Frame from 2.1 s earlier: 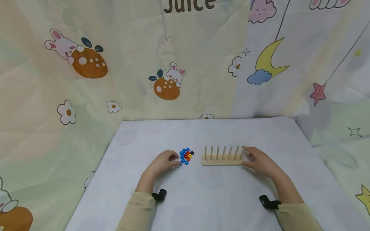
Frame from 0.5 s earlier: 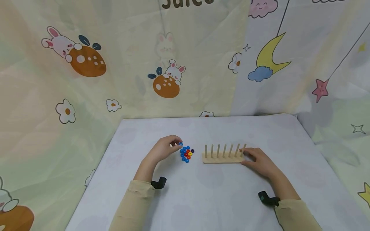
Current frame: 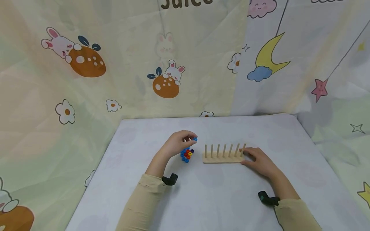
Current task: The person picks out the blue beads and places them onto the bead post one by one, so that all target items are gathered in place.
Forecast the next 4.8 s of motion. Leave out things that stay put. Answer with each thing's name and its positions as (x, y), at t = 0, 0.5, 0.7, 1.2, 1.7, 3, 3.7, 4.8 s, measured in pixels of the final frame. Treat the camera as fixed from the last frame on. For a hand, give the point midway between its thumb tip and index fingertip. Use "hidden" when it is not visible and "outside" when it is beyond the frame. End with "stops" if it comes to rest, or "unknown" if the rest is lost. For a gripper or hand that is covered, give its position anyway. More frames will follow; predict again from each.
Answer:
blue bead: (195, 139) (205, 143) (205, 143) (205, 148) (205, 152) (205, 156) stops
left hand: (198, 141) (208, 145) (209, 145) (208, 148) (208, 154) (203, 155) (182, 155) (185, 159)

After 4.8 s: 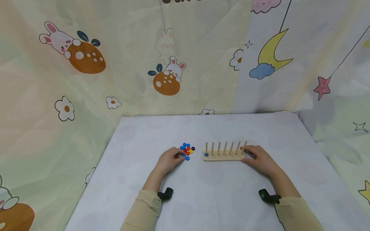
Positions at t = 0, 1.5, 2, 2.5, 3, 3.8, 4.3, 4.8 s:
blue bead: (184, 156) (193, 141) (203, 139) (206, 142) (207, 144) (207, 151) stops
left hand: (186, 157) (196, 144) (206, 142) (209, 143) (209, 146) (209, 152) (208, 154) (203, 152)

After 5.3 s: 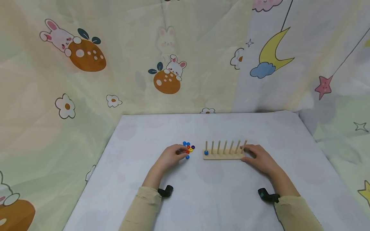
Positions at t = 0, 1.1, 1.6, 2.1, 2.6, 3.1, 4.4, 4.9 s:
blue bead: (187, 157) (187, 156) (187, 157) (189, 154) (194, 147) (202, 140) (207, 144) (207, 148)
left hand: (189, 154) (190, 158) (190, 158) (191, 156) (196, 148) (205, 142) (209, 146) (209, 149)

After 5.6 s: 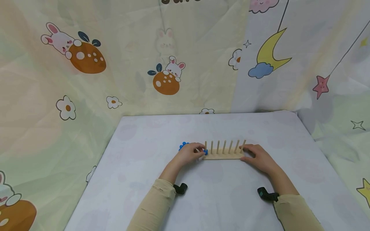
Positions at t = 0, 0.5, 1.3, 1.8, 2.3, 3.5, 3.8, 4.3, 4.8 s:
blue bead: hidden hidden (180, 150) (180, 150) (180, 149) (185, 139) (188, 135) (201, 138) (205, 140)
left hand: (207, 152) (200, 151) (180, 150) (181, 151) (182, 151) (186, 140) (191, 137) (203, 139) (208, 141)

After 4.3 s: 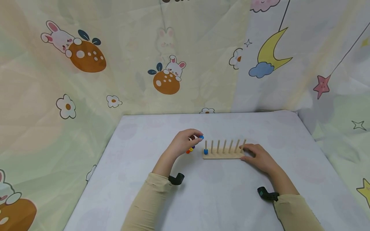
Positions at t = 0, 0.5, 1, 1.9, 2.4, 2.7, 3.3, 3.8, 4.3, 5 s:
blue bead: (201, 137) (206, 140) (206, 142) (206, 146) (206, 149) stops
left hand: (204, 139) (208, 141) (208, 142) (208, 147) (208, 149) (208, 150) (193, 147) (181, 144) stops

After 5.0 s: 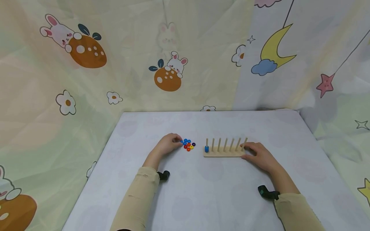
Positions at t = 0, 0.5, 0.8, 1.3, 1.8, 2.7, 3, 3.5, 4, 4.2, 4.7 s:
blue bead: (182, 142) (181, 141) (182, 139) (189, 135) (198, 134) (207, 138) (207, 139) (207, 143) (207, 145) stops
left hand: (183, 143) (183, 142) (184, 141) (191, 137) (200, 136) (210, 139) (209, 140) (209, 143) (209, 145) (208, 146) (198, 142)

